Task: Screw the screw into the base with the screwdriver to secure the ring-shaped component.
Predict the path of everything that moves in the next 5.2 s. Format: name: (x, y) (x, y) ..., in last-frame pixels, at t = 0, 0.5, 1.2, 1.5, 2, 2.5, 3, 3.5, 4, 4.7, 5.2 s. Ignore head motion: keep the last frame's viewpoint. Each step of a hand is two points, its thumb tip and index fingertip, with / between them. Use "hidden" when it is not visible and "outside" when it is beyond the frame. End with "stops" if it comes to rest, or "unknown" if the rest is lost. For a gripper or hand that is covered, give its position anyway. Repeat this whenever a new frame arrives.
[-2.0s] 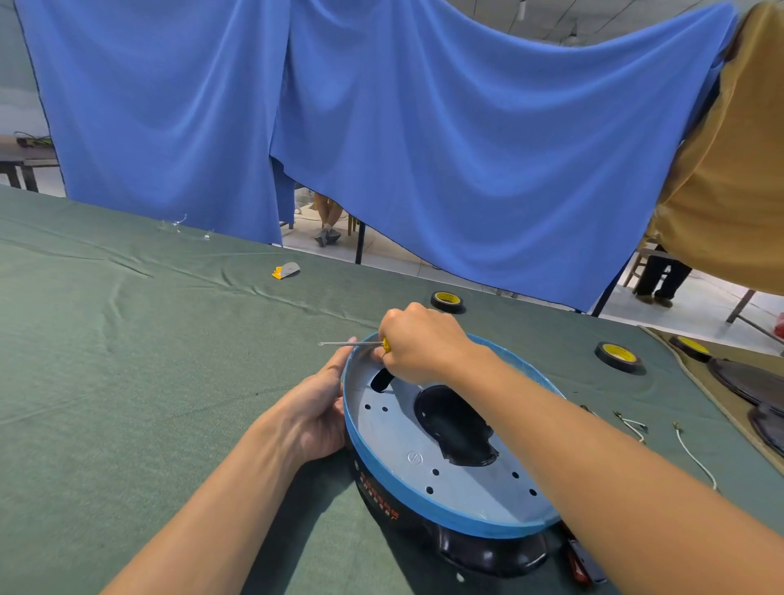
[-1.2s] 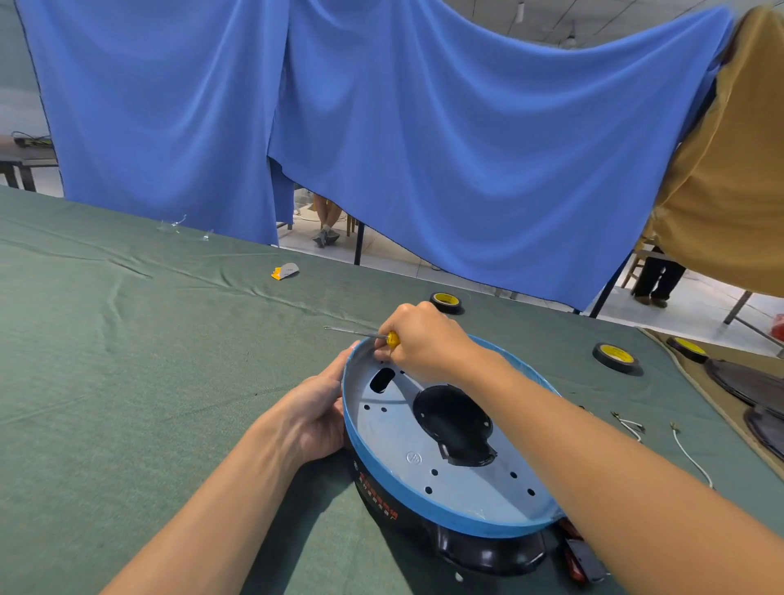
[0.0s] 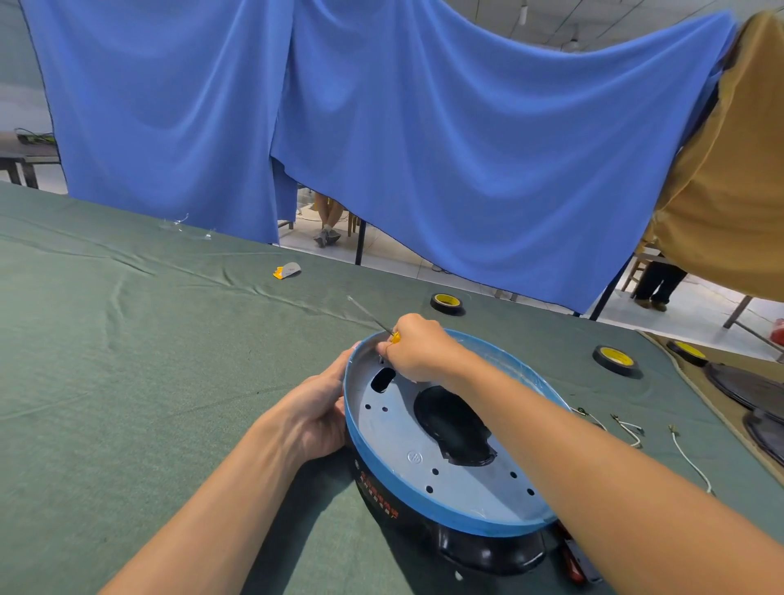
yellow-handled screwdriver: (394, 336) (394, 321) (394, 318) (387, 318) (392, 316) (397, 311) (393, 337) (387, 344) (393, 343) (421, 306) (412, 315)
black plastic base: (472, 548) (476, 561) (478, 563) (477, 564) (476, 565) (477, 559) (475, 563) (475, 561) (474, 561) (475, 555) (475, 554)
left hand: (373, 350)/(393, 377) (375, 373)/(378, 377) (372, 352)/(389, 378) (376, 368)/(389, 378) (370, 373)/(384, 379) (371, 377)/(387, 385) (372, 378)/(384, 383) (370, 380)/(384, 380) (377, 377)/(387, 385) (376, 343)/(393, 387) (377, 343)/(394, 384)
right hand: (378, 344)/(390, 356) (385, 341)/(376, 338) (383, 351)/(381, 336) (378, 350)/(377, 339) (382, 352)/(381, 339) (377, 343)/(389, 315) (382, 359)/(391, 349) (385, 352)/(393, 355) (372, 353)/(399, 354) (411, 280)/(420, 274) (397, 292)/(405, 284)

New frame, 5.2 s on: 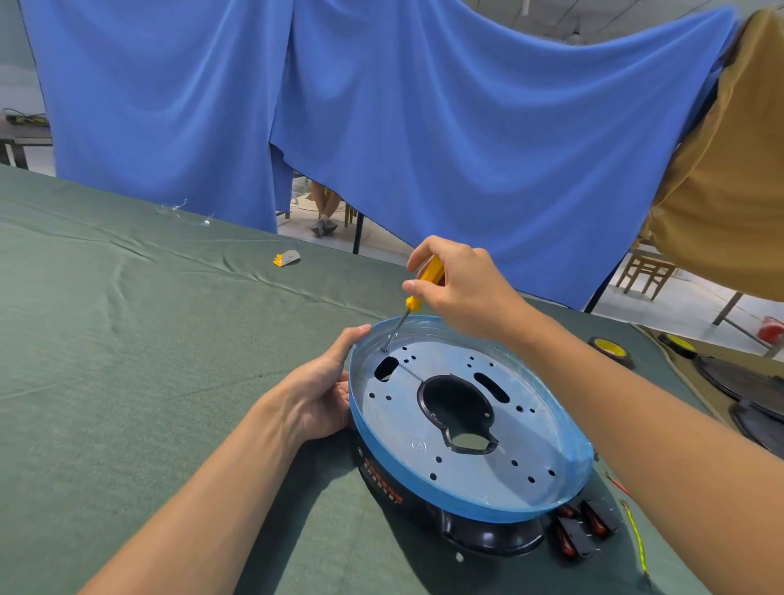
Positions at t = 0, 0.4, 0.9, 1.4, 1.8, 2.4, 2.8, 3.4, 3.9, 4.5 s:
yellow-handled screwdriver: (414, 302) (416, 300) (403, 302) (403, 295) (399, 295) (401, 294) (397, 302) (384, 319) (386, 325) (381, 320)
blue ring-shaped metal pan: (468, 417) (469, 418) (467, 418) (468, 419) (467, 419) (468, 424) (471, 433) (463, 440) stops
black plastic base: (472, 531) (472, 533) (471, 533) (471, 533) (470, 533) (476, 544) (486, 557) (479, 565) stops
small metal screw: (385, 351) (386, 352) (383, 351) (383, 351) (383, 352) (379, 354) (372, 366) (363, 380) stops
left hand: (379, 329)/(394, 370) (379, 331)/(391, 371) (379, 332)/(395, 367) (379, 333)/(393, 369) (379, 333)/(393, 369) (379, 336)/(383, 380) (370, 331)/(359, 380) (375, 336)/(338, 379) (389, 356)/(390, 346) (379, 352)/(381, 342)
right hand: (400, 279)/(408, 271) (402, 278)/(409, 270) (391, 283)/(405, 267) (392, 270)/(399, 249) (401, 268)/(391, 248) (394, 284)/(381, 262) (383, 292)/(379, 272) (367, 313)/(365, 292) (361, 282)/(396, 291) (379, 294)/(383, 303)

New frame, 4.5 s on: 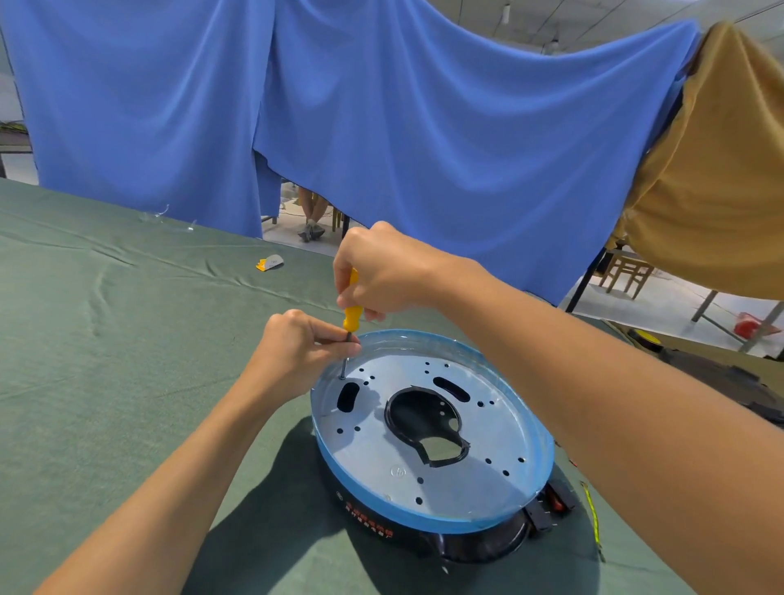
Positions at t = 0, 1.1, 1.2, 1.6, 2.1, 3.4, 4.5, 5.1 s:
yellow-handled screwdriver: (353, 318) (351, 322) (350, 321) (353, 319) (351, 319) (354, 320) (350, 326) (354, 337)
left hand: (354, 349)/(356, 340) (357, 349)/(357, 351) (357, 348)/(359, 357) (355, 346)/(364, 351) (353, 347)/(359, 359) (352, 347)/(361, 352) (358, 349)/(359, 360) (357, 350)/(356, 347)
right hand: (351, 294)/(354, 302) (356, 284)/(364, 300) (335, 282)/(360, 294) (352, 287)/(362, 296) (349, 291)/(353, 294) (346, 294)/(358, 296) (326, 299)/(359, 304) (348, 320)/(365, 315)

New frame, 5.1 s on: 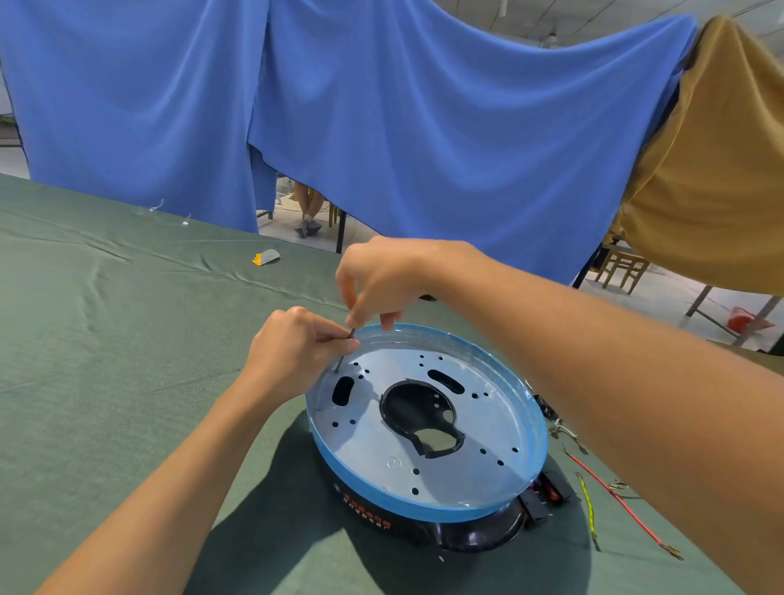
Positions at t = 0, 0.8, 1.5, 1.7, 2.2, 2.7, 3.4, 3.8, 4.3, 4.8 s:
yellow-handled screwdriver: (352, 330) (351, 323) (346, 318) (348, 321) (349, 320) (347, 319) (348, 319) (346, 316) (355, 312) (349, 314)
right hand: (345, 313)/(362, 308) (329, 310)/(353, 308) (344, 315)/(345, 310) (343, 310)/(352, 314) (340, 306)/(346, 300) (338, 279)/(360, 304) (350, 276)/(355, 285) (346, 271)/(355, 276) (350, 288)/(371, 291) (353, 289)/(352, 294)

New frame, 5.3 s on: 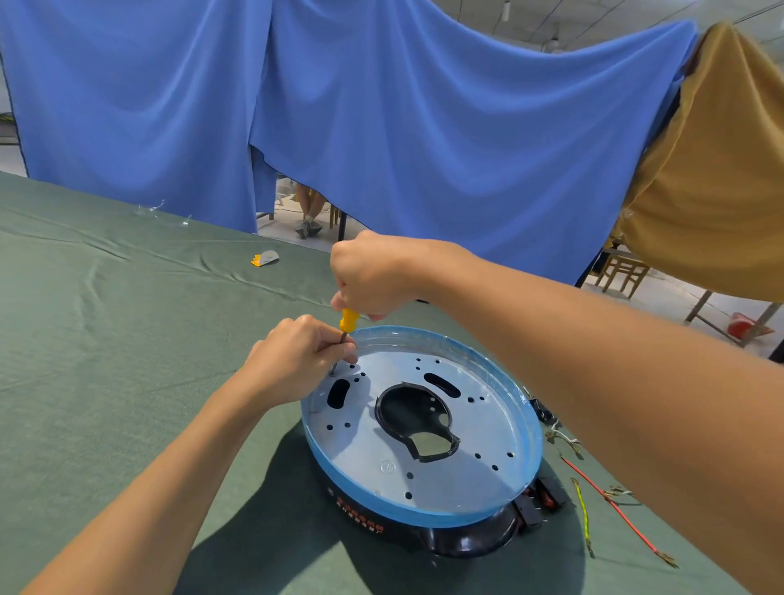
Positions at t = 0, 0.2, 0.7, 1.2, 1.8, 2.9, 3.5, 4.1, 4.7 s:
left hand: (351, 343)/(355, 360) (362, 347)/(356, 349) (354, 339)/(356, 357) (357, 341)/(355, 341) (354, 343)/(356, 350) (355, 349)/(360, 345) (347, 345)/(353, 351) (346, 341)/(351, 356) (328, 330)/(345, 355)
right hand: (343, 290)/(363, 298) (369, 291)/(383, 313) (362, 304)/(354, 306) (359, 287)/(372, 314) (351, 318)/(366, 314) (344, 306)/(370, 329) (339, 307)/(353, 315) (337, 299)/(348, 310) (343, 315)/(350, 318)

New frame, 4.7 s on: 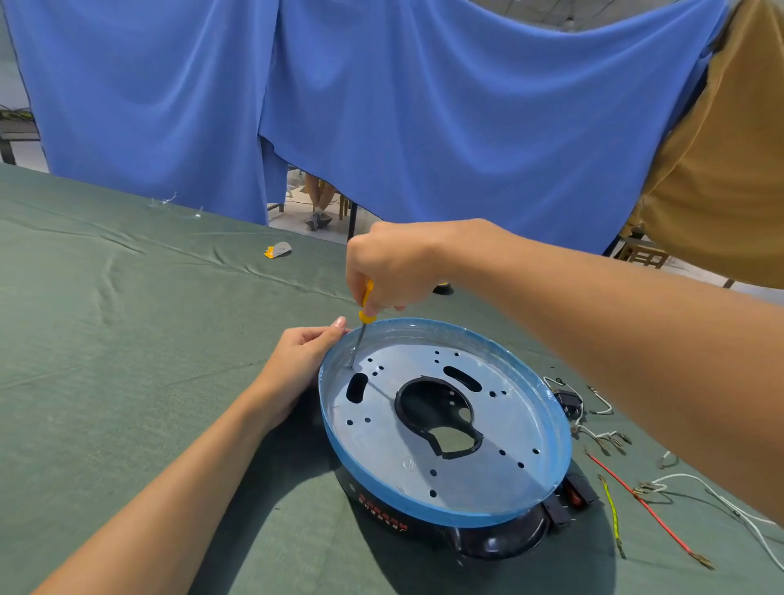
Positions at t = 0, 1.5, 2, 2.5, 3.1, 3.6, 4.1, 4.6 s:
yellow-handled screwdriver: (366, 313) (366, 321) (366, 318) (377, 319) (352, 323) (359, 317) (356, 319) (351, 344)
left hand: (346, 322)/(363, 348) (347, 324)/(351, 369) (346, 325)/(346, 371) (351, 325)/(326, 368) (333, 352)/(314, 368) (331, 352)/(312, 371) (332, 348)/(307, 363) (333, 347)/(309, 365)
right hand: (362, 307)/(369, 310) (361, 299)/(371, 294) (356, 299)/(379, 309) (364, 306)/(381, 309) (348, 297)/(352, 309) (359, 291)/(363, 306) (338, 301)/(354, 306) (346, 310)/(358, 306)

